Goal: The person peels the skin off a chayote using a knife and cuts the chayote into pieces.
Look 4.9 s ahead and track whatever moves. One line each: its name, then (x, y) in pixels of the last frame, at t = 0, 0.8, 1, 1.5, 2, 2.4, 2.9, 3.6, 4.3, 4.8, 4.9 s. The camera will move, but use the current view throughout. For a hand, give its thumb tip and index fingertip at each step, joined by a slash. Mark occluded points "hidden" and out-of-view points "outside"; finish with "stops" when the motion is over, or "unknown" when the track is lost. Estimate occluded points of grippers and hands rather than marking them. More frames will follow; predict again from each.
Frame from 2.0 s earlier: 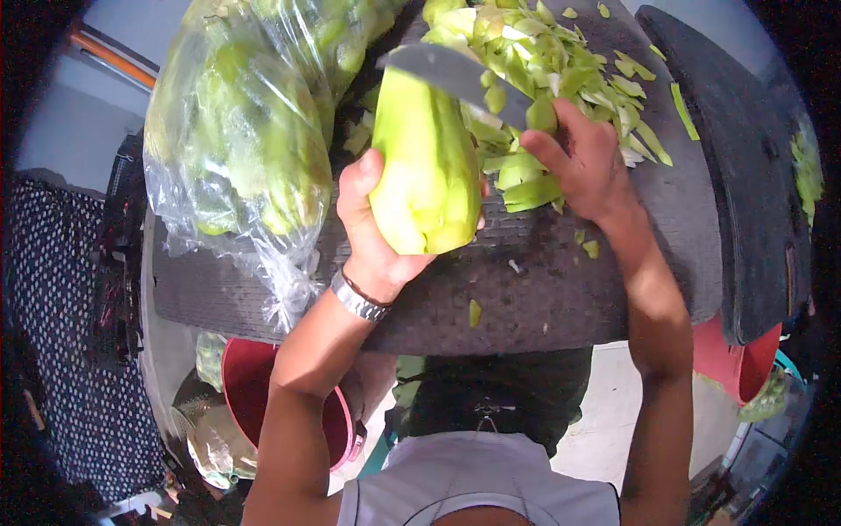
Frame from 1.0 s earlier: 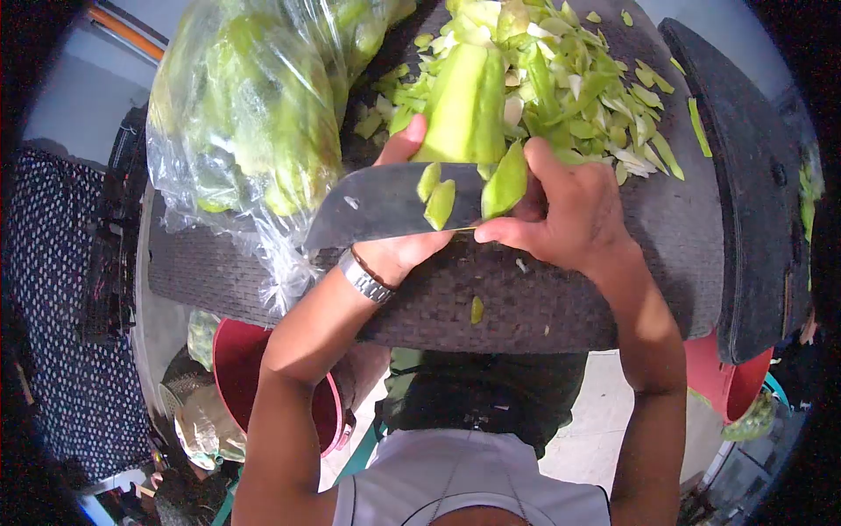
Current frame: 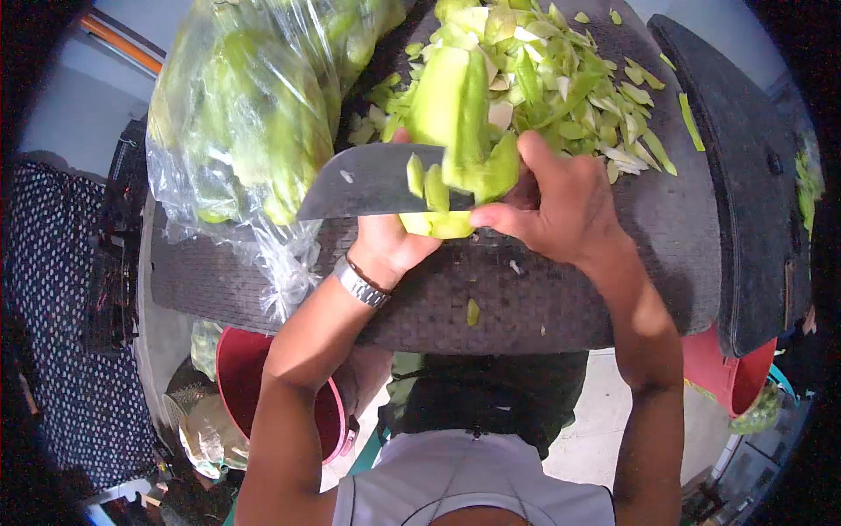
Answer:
peeled green chayote: (447, 142) (462, 155) (452, 153) (454, 153) (452, 155) (446, 142) (444, 150) (434, 154) (450, 140) stops
large kitchen knife: (420, 180) (434, 180) (469, 141) (469, 129) (549, 73) (533, 84) (416, 216) (418, 217) (423, 217) (425, 221) (428, 221)
left hand: (379, 136)/(447, 126) (388, 156)/(461, 145) (384, 176)/(473, 137) (395, 171)/(474, 137) (386, 170)/(481, 124) (385, 113)/(448, 104) (443, 181)/(420, 112) (415, 179)/(410, 116) (387, 135)/(443, 112) (385, 143)/(430, 113) (393, 138)/(439, 110)
right hand: (474, 214)/(526, 167) (488, 215)/(532, 171) (510, 184)/(552, 147) (513, 172)/(557, 143) (568, 112)/(601, 126) (562, 105)/(558, 159) (466, 251)/(514, 186) (463, 244)/(509, 185) (476, 241)/(519, 184) (477, 252)/(518, 192) (480, 251)/(521, 192)

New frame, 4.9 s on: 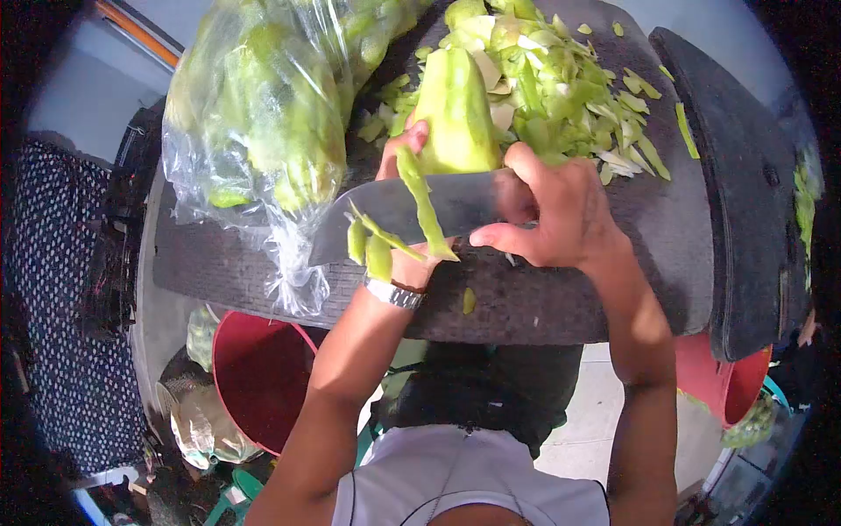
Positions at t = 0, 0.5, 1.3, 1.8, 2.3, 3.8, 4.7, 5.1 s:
peeled green chayote: (457, 131) (466, 150) (478, 162) (466, 149) (506, 174) (444, 143) (457, 144) (450, 142)
large kitchen knife: (431, 206) (481, 142) (533, 113) (571, 60) (603, 75) (423, 194) (434, 194) (444, 179)
left hand: (403, 130)/(445, 108) (386, 138)/(468, 120) (428, 125)/(499, 126) (423, 126)/(472, 114) (481, 155)/(523, 148) (401, 124)/(459, 113) (423, 126)/(470, 119) (399, 127)/(440, 118)
right hand: (478, 236)/(517, 183) (519, 180)/(561, 154) (554, 145)/(588, 126) (576, 102)/(600, 119) (584, 87)/(605, 115) (468, 231)/(516, 179) (482, 232)/(530, 176) (491, 219)/(542, 169)

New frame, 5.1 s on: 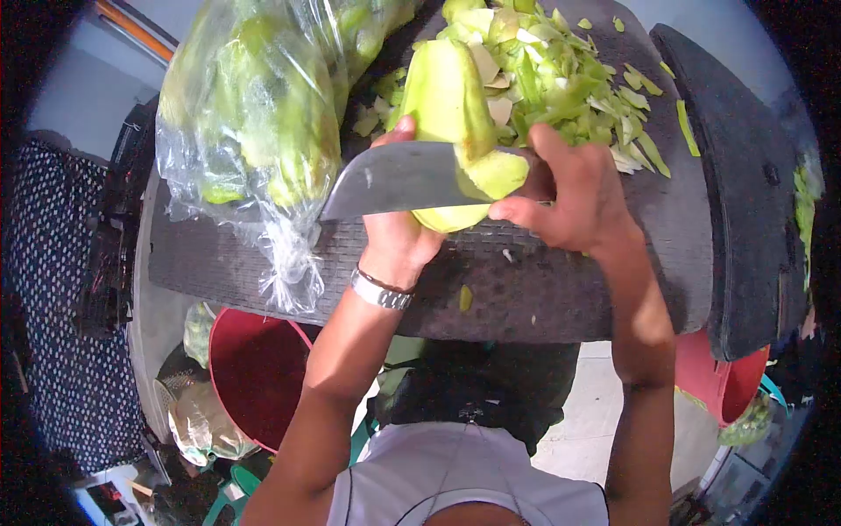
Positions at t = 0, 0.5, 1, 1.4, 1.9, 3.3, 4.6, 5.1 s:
peeled green chayote: (447, 137) (450, 145) (457, 156) (443, 146) (444, 135) (442, 145) (471, 175) (452, 148)
large kitchen knife: (440, 175) (453, 149) (558, 72) (567, 54) (427, 198) (461, 141) (493, 117) (564, 70)
left hand: (394, 121)/(436, 112) (368, 140)/(436, 110) (400, 119)/(473, 109) (393, 108)/(443, 100) (403, 114)/(454, 105) (388, 127)/(451, 113) (418, 128)/(505, 139) (404, 111)/(452, 107)
right hand: (489, 216)/(540, 164) (504, 185)/(556, 152) (569, 110)/(598, 124) (580, 95)/(609, 125) (473, 227)/(525, 179) (513, 183)/(557, 159) (542, 147)/(580, 131) (576, 101)/(605, 144)

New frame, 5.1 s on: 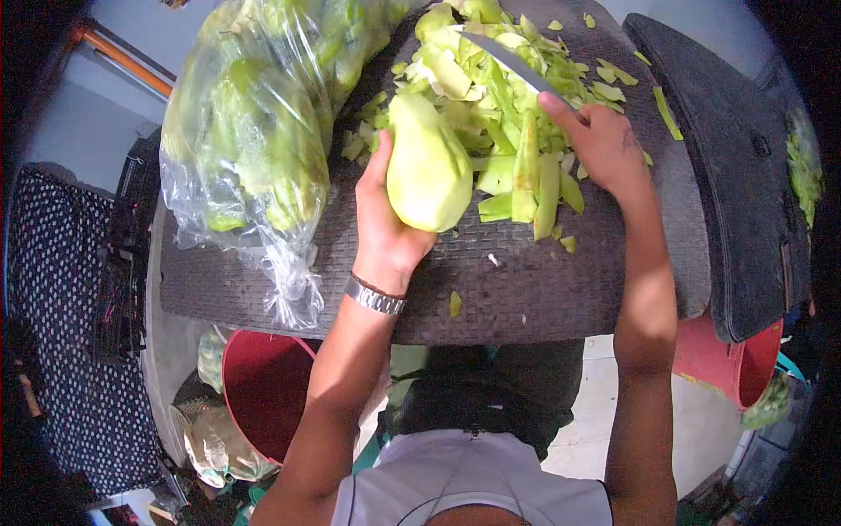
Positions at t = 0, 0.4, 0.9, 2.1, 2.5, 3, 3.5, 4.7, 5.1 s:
peeled green chayote: (427, 163) (427, 162) (422, 166) (436, 163) (442, 172) (425, 161) (469, 186) (427, 171) (419, 167)
large kitchen knife: (528, 74) (411, 200) (436, 162) (409, 219) (476, 98) (493, 91) (488, 98) (563, 55) (485, 71)
left hand: (379, 134)/(424, 124) (388, 142)/(434, 129) (366, 150)/(428, 134) (394, 144)/(449, 140) (394, 150)/(457, 142) (375, 133)/(433, 123) (428, 153)/(482, 153) (387, 141)/(435, 135) (361, 136)/(428, 120)
right hand: (541, 102)/(579, 140) (455, 227)/(501, 186) (488, 194)/(530, 160) (461, 237)/(499, 185) (516, 138)/(549, 134) (529, 99)/(554, 137) (522, 120)/(551, 113) (600, 85)/(619, 82) (520, 109)/(550, 134)

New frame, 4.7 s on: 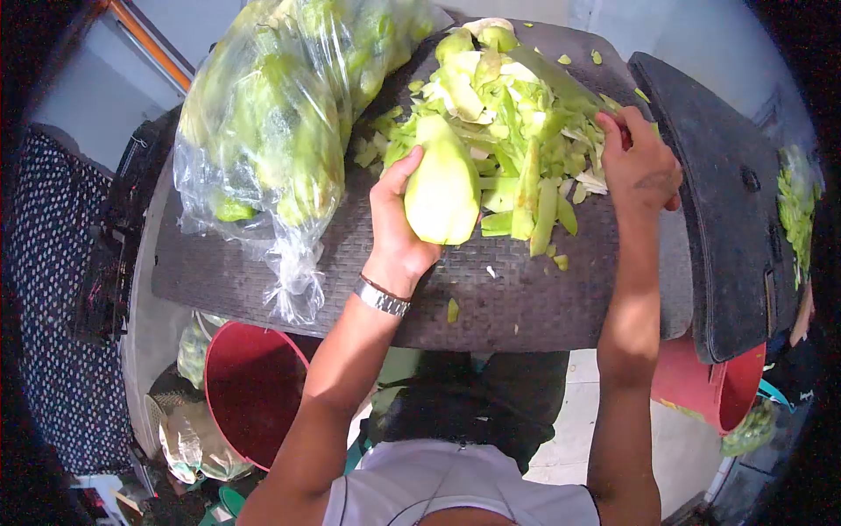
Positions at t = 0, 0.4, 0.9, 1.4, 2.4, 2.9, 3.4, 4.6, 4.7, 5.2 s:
peeled green chayote: (440, 183) (434, 178) (440, 180) (441, 182) (441, 188) (440, 188) hidden (426, 200) stops
large kitchen knife: (572, 89) (501, 97) (457, 110) (427, 182) (493, 129) (509, 146) (510, 123) (500, 164) (484, 182) (432, 193)
left hand: (407, 151)/(450, 151) (385, 143)/(447, 136) (393, 144)/(455, 140) (398, 144)/(448, 139) (401, 141)/(460, 145) (405, 144)/(463, 148) unknown
right hand: (602, 119)/(619, 117) (530, 135)/(553, 160) (488, 163)/(514, 178) (463, 220)/(507, 163) (512, 163)/(567, 140) (542, 124)/(577, 162) (543, 124)/(568, 164) (503, 236)/(507, 233) (492, 260)/(501, 234) (458, 274)/(462, 245)

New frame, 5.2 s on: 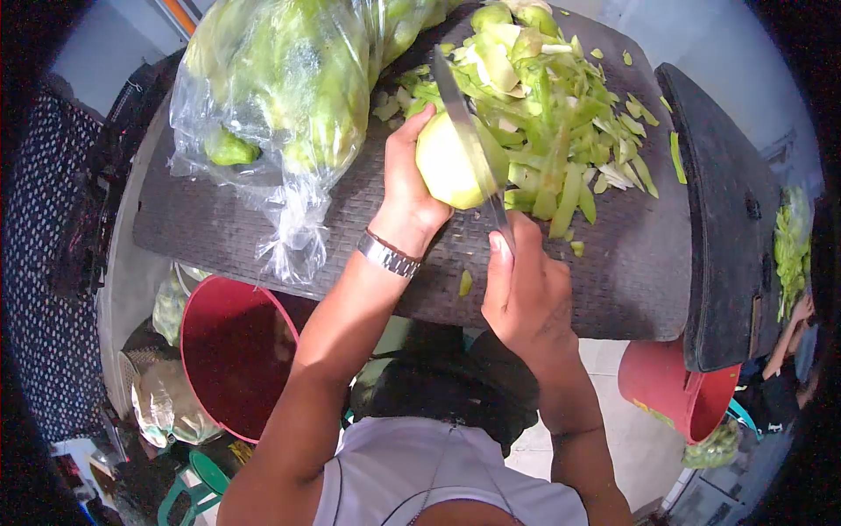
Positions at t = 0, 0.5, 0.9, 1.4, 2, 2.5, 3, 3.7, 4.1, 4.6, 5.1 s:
peeled green chayote: (459, 159) (468, 163) (519, 163) (524, 178) (540, 185) (527, 179) (536, 182) (557, 172) (540, 180) stops
large kitchen knife: (476, 155) (490, 150) (609, 146) (593, 144) (577, 146) (565, 152) (565, 149) (578, 134) (539, 168) (541, 168) (540, 180)
left hand: (426, 107)/(454, 110) (436, 106)/(463, 112) (470, 121)/(480, 132) (517, 193)/(501, 172) (540, 198)/(521, 191) (510, 173)/(506, 190) (534, 189)/(518, 194) (547, 169)/(532, 192) (537, 234)/(553, 106) (524, 229)/(519, 141) (546, 233)/(524, 142)
right hand: (491, 245)/(501, 215) (494, 234)/(509, 233) (600, 201)/(579, 196) (602, 192)/(595, 177) (589, 190)/(572, 183) (573, 226)/(561, 230) (575, 221)/(569, 232) (596, 214)/(592, 224) (579, 234)/(591, 236) (559, 228)/(584, 217) (546, 253)/(591, 204)

